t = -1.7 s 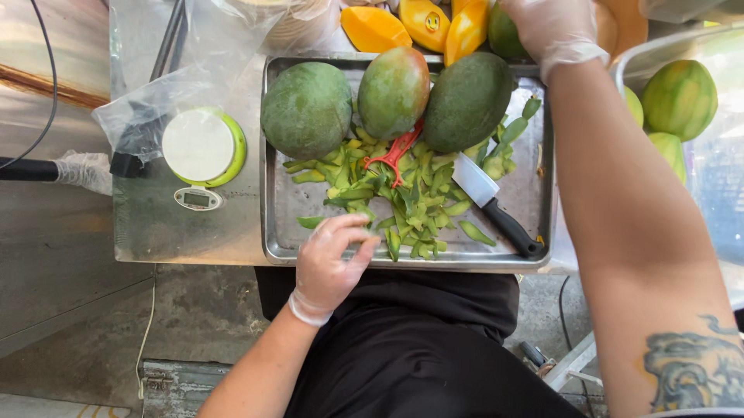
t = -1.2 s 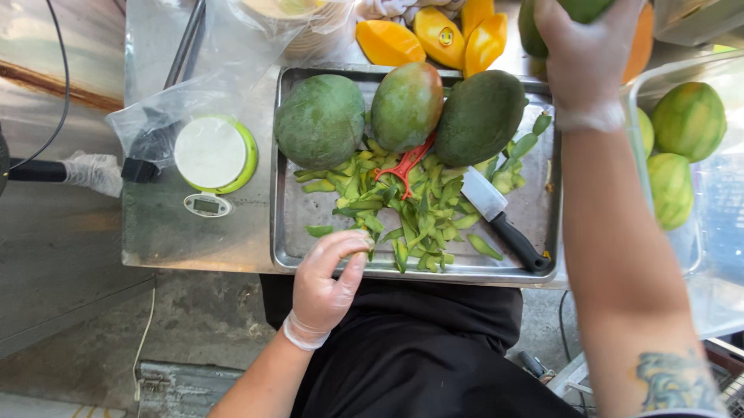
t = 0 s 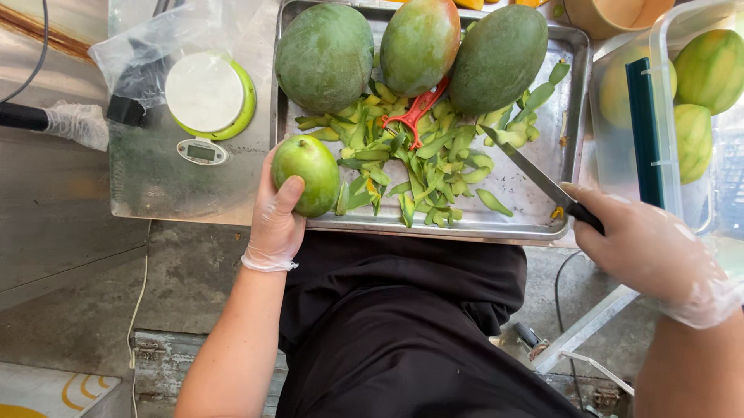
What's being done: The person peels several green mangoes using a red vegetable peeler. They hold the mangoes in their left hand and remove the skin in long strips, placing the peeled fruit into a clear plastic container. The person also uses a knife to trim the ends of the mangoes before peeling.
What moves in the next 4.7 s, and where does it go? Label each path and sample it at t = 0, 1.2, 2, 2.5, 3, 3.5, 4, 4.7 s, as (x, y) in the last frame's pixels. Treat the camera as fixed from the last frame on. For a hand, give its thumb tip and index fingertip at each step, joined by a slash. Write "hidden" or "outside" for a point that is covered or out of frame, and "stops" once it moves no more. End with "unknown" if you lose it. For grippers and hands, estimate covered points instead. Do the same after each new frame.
small green mango: (306, 174) (337, 163) (343, 170) (340, 178) (316, 185) (328, 190) (328, 167) (318, 138)
black-handled knife: (551, 188) (396, 191) (365, 159) (470, 167) (504, 167) hidden hidden (530, 172)
red vegetable peeler: (416, 113) (416, 113) (416, 113) (416, 113) (416, 113) (410, 147) (465, 117) (421, 133)
left hand: (295, 181)/(294, 141) (364, 182)/(312, 129) (370, 186)/(316, 141) (354, 196)/(315, 146) (311, 184)/(303, 153) (352, 205)/(308, 158) (313, 180)/(283, 145) outside
right hand: (567, 221)/(564, 178) (409, 198)/(416, 194) (373, 160)/(376, 159) (481, 187)/(487, 151) (494, 180)/(504, 147) (423, 156)/(418, 143) (477, 129)/(413, 87) (418, 139)/(390, 122)

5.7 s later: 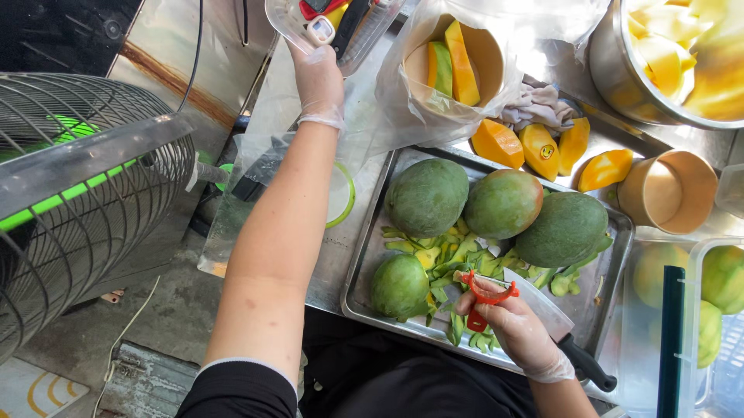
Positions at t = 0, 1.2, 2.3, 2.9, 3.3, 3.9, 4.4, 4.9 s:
small green mango: (399, 287) (399, 287) (399, 287) (415, 278) (419, 278) (427, 288) (416, 310) (415, 303)
red vegetable peeler: (482, 298) (477, 301) (505, 278) (473, 301) (451, 319) (448, 307) (430, 322) (456, 314)
clear plastic utensil box: (332, 26) (329, 10) hidden hidden hidden hidden hidden hidden
left hand: (327, 50)/(291, 13) (326, 18)/(279, 16) unknown
right hand: (483, 309)/(461, 283) (475, 310)/(455, 289) (503, 295)/(510, 256) (482, 327)/(479, 278) (461, 343)/(451, 304) (461, 327)/(455, 296) (449, 345)/(431, 311) (467, 329)/(455, 300)

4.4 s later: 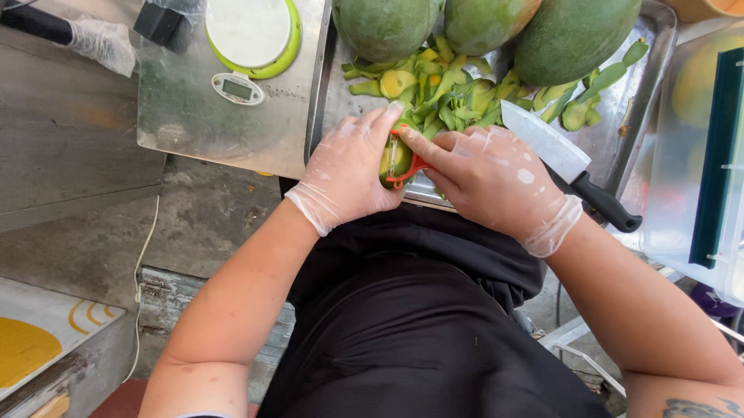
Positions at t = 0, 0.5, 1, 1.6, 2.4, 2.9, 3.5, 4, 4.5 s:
small green mango: (395, 157) (390, 155) (393, 159) (399, 163) (407, 163) (403, 164) (377, 155) (402, 146) (395, 153)
red vegetable peeler: (409, 163) (449, 160) (448, 154) (444, 130) (460, 156) (451, 145) (472, 118) (481, 140) (467, 130)
left hand: (401, 193)/(398, 105) (403, 184)/(390, 108) (403, 189)/(394, 109) (419, 195)/(390, 118) (422, 194)/(398, 116) (425, 193)/(392, 120) (405, 187)/(359, 117) (422, 182)/(393, 99) (424, 174)/(388, 102)
right hand: (429, 174)/(399, 130) (458, 170)/(439, 136) (459, 162)/(444, 120) (497, 77)/(506, 53) (417, 158)/(424, 141) (416, 151)/(417, 143) (441, 120)/(442, 115) (441, 140)/(444, 113) (438, 128)/(440, 114)

